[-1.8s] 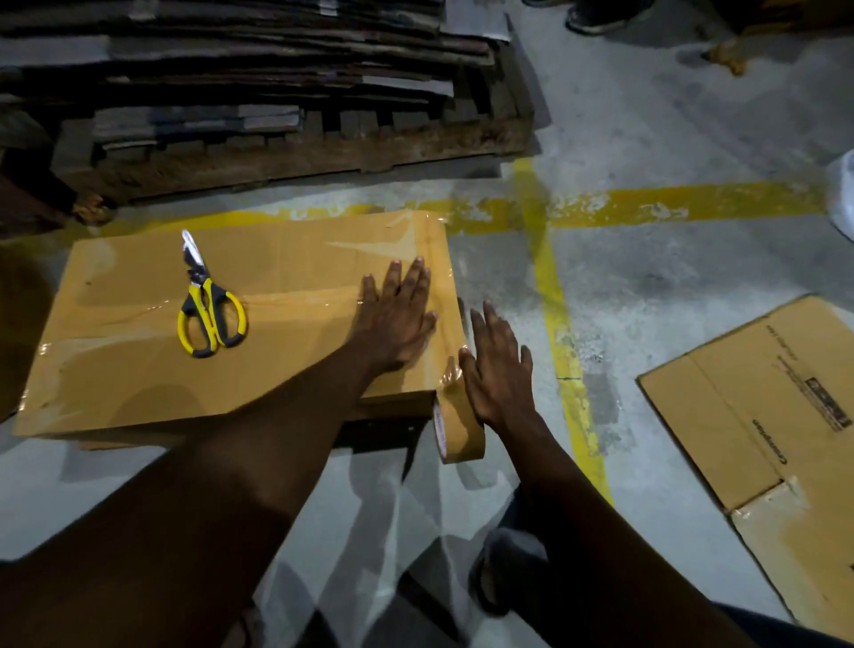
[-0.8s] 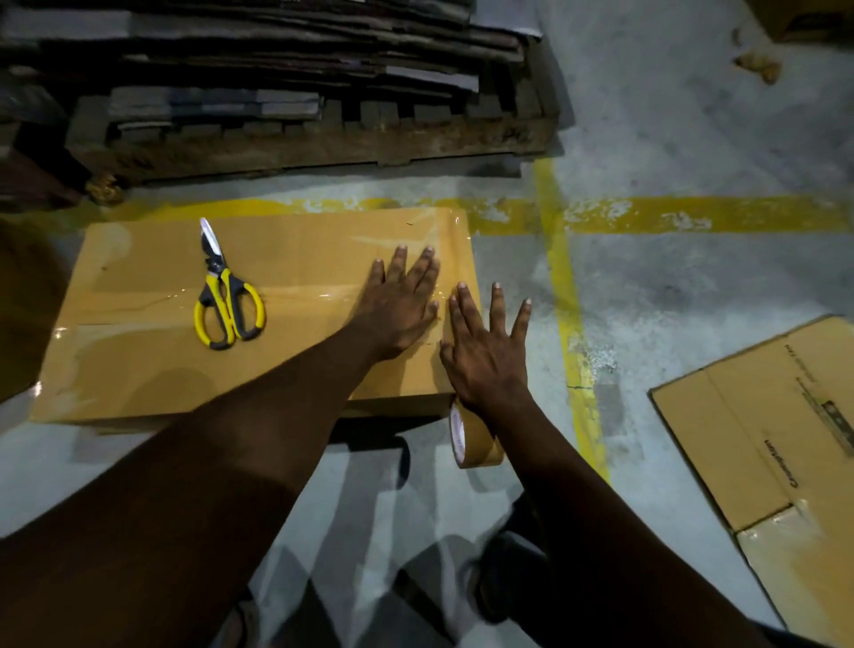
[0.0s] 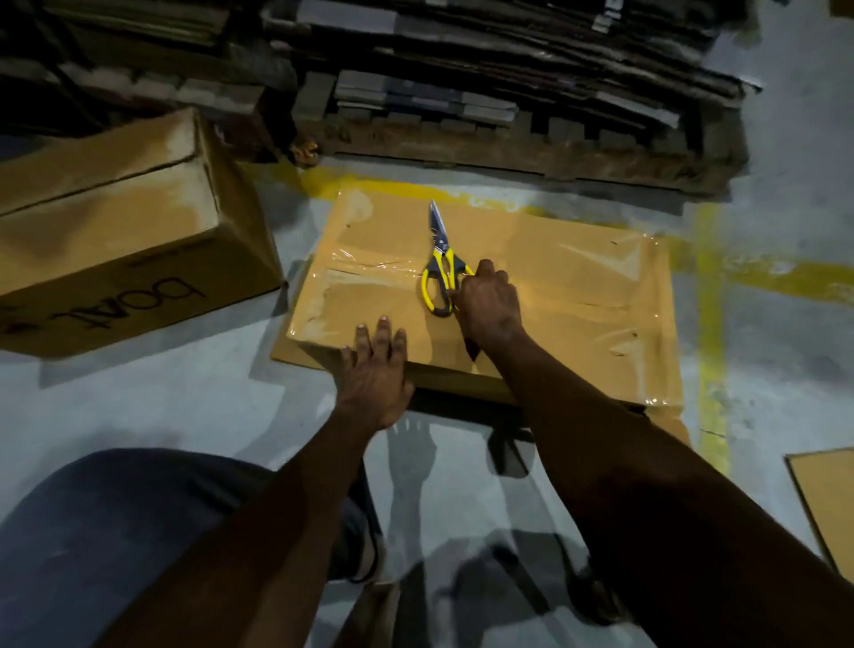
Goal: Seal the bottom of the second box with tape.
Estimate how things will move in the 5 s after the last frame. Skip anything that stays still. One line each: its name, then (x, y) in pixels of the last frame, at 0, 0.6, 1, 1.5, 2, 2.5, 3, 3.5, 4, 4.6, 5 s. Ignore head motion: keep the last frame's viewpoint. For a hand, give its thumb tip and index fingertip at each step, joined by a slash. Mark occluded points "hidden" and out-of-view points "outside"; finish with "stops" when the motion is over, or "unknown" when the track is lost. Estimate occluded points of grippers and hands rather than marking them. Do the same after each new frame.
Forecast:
yellow and black scissors: (444, 267) (491, 292) (598, 305) (592, 350) (731, 361) (749, 463) (750, 470) (715, 455) (700, 450) (721, 425) (648, 321)
brown packing tape roll: (670, 430) (670, 430) (670, 430) (669, 465) (686, 493) (682, 499) (677, 501) (677, 502) (673, 498) (674, 510) (560, 369)
left hand: (410, 378)/(398, 326) (486, 420)/(488, 360) (619, 468)/(603, 441) (667, 467)/(655, 464) (675, 463)/(669, 458) (671, 463)/(677, 441) (673, 463)/(674, 448) (670, 466)/(673, 452) (670, 465)/(666, 451) (651, 494)/(692, 476) (565, 363)/(606, 346)
right hand: (455, 299)/(469, 289) (489, 330)/(511, 306) (619, 330)/(642, 311) (638, 364)/(637, 343) (754, 397)/(765, 381) (772, 489)/(777, 486) (782, 506)/(764, 488) (752, 494)/(726, 470) (725, 489)/(755, 476) (739, 433)/(755, 474) (662, 358)/(671, 343)

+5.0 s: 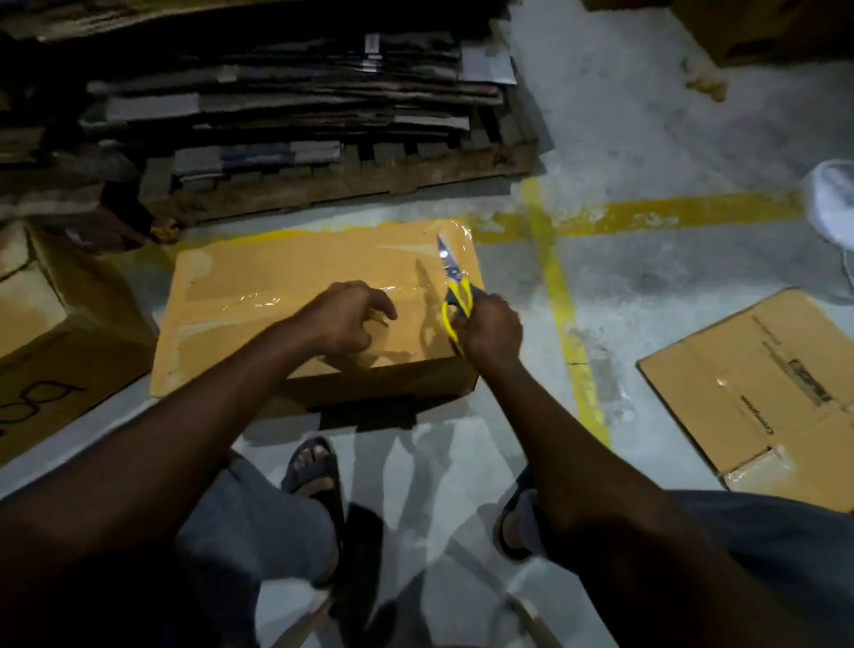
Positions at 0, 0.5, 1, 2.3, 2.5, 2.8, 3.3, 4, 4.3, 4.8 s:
yellow and black scissors: (459, 287) (432, 304) stops
brown packing tape roll: (350, 345) (331, 340) (358, 339) (362, 309) (370, 307) (372, 305) (375, 307) (357, 313) stops
left hand: (359, 339)/(392, 316) (345, 334)/(376, 314) (372, 332)/(404, 313) (367, 290)/(398, 268) (375, 290)/(403, 266) (377, 290)/(404, 266) (384, 290)/(411, 266) (371, 297)/(404, 270) stops
right hand: (454, 312)/(464, 298) (463, 324)/(460, 319) (500, 350)/(493, 357) (453, 241)/(468, 245) (446, 231)/(463, 236) (441, 235)/(470, 213) (447, 234)/(461, 242) (479, 364)/(490, 362) (497, 349)/(496, 343) (474, 335)/(493, 353)

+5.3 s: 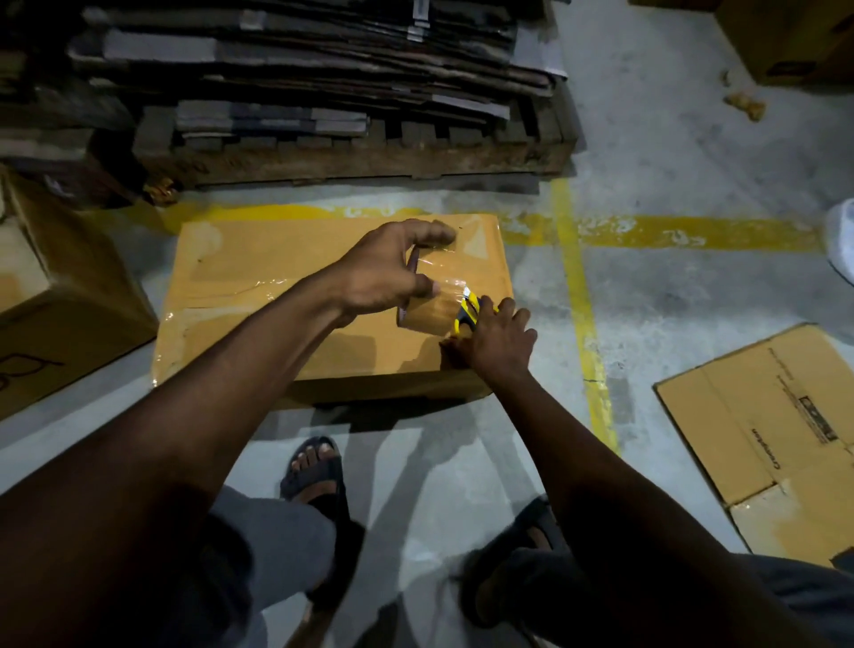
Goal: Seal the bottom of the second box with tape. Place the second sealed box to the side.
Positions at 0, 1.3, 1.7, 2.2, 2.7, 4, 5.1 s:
yellow and black scissors: (468, 310) (539, 419) (540, 418) (532, 410) (613, 428) (606, 460) (606, 460)
brown packing tape roll: (432, 301) (437, 437) (437, 430) (439, 421) (518, 396) (617, 392) (632, 389)
left hand: (434, 289)/(455, 233) (439, 474)/(474, 400) (439, 469)/(466, 391) (450, 435)/(471, 391) (532, 388)/(521, 349) (550, 427)/(550, 408) (276, 314)/(252, 283)
right hand: (451, 340)/(487, 310) (574, 458)/(538, 401) (575, 456)/(535, 398) (559, 444)/(540, 397) (565, 424)/(558, 383) (638, 405)/(650, 395) (426, 296)/(450, 271)

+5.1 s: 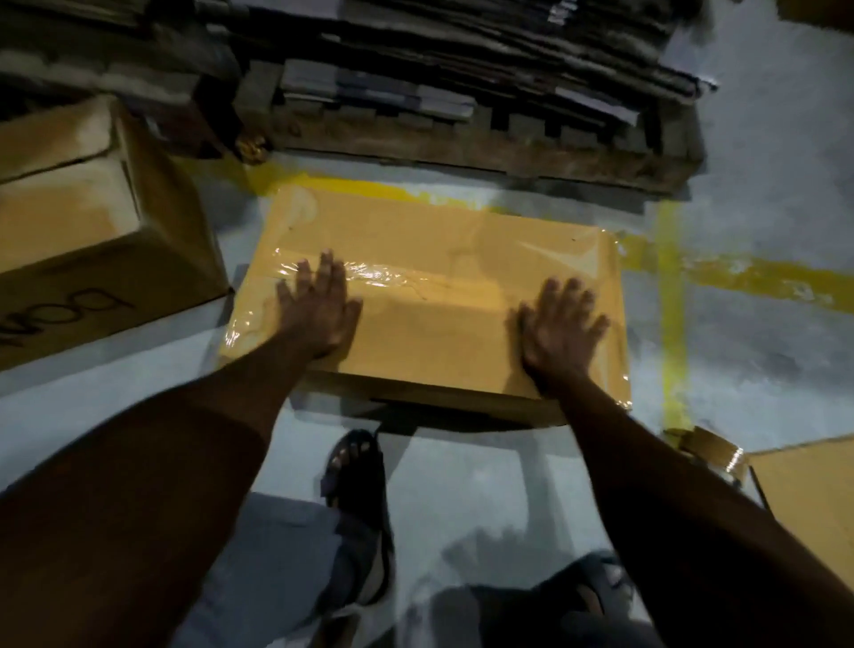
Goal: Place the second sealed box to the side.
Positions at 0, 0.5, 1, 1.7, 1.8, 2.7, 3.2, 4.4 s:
taped Crompton cardboard box: (430, 305) (430, 305) (444, 311) (510, 290) (509, 284) (511, 284) (510, 352) (485, 362)
left hand: (360, 299)/(339, 261) (427, 263)/(422, 220) (299, 213)/(261, 204) (326, 317)/(291, 322) (338, 316)/(298, 310) (280, 286)/(302, 297) (299, 352)/(285, 317) (351, 308)/(364, 283)
right hand: (524, 310)/(553, 285) (442, 259)/(458, 224) (595, 251)/(633, 256) (693, 370)/(724, 396) (681, 370)/(722, 391) (777, 390)/(735, 388) (815, 474)/(796, 466) (508, 186)/(539, 135)

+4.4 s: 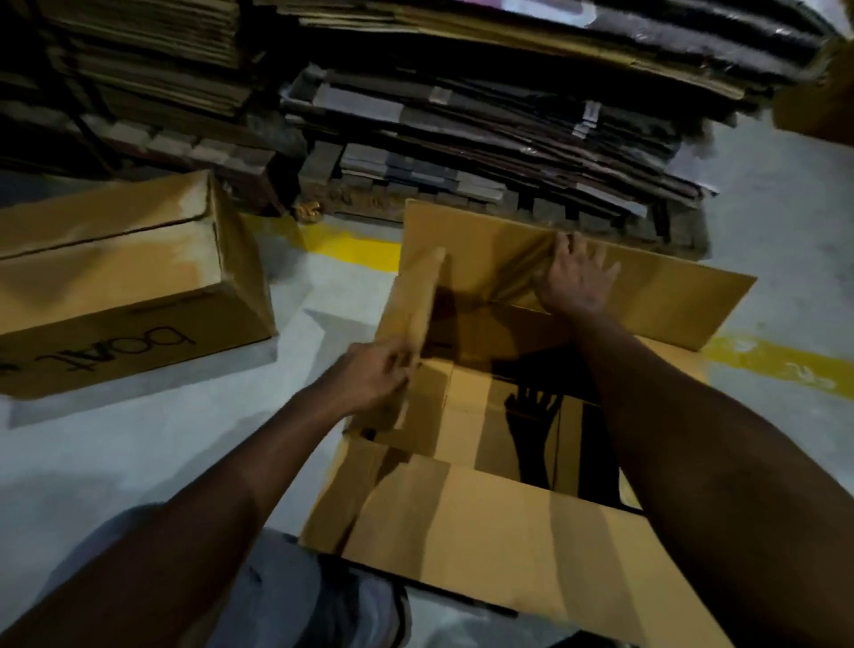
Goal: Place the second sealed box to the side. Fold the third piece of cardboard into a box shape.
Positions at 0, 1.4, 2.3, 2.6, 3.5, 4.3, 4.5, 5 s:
taped Crompton cardboard box: (507, 421) (537, 416) (360, 356) (51, 365) (33, 401) (9, 412) (9, 412) hidden
left hand: (403, 368)/(413, 347) (431, 418)/(406, 341) (230, 337)/(162, 282) outside outside (188, 399)/(194, 363) (360, 385)/(366, 338) outside
right hand: (535, 273)/(563, 235) (616, 427)/(628, 401) (481, 314)/(530, 298) (250, 280)/(313, 249) (159, 333)/(196, 310) (233, 372)/(239, 329) (380, 362)/(383, 301) outside

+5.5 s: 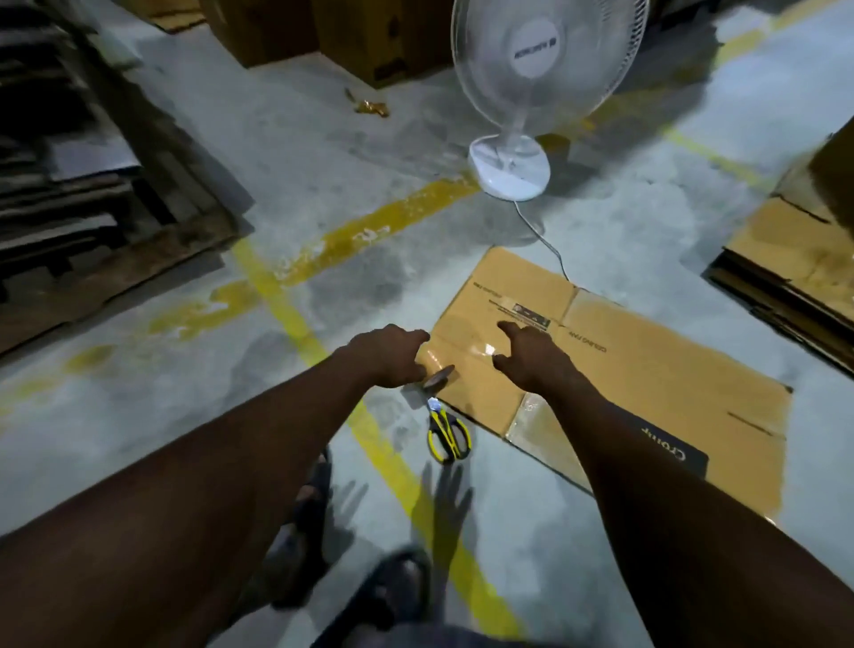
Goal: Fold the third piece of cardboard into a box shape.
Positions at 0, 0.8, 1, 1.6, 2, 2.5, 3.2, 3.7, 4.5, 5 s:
flattened Crompton carton: (614, 387) (614, 387) (595, 379) (604, 377) (598, 368) (601, 360) (601, 312) (327, 267) outside (57, 460)
left hand: (423, 369)/(424, 332) (456, 384)/(464, 358) (449, 376)/(453, 355) (443, 380)/(454, 358) (493, 405)/(504, 388) (504, 382)/(519, 366) (539, 252)/(538, 246) (66, 158)/(81, 151) outside outside
right hand: (492, 358)/(501, 323) (490, 437)/(494, 389) (497, 434)/(493, 399) (507, 427)/(506, 391) (526, 441)/(525, 400) (531, 416)/(537, 392) (589, 269)/(585, 260) (437, 196)/(430, 144) outside (3, 421)/outside

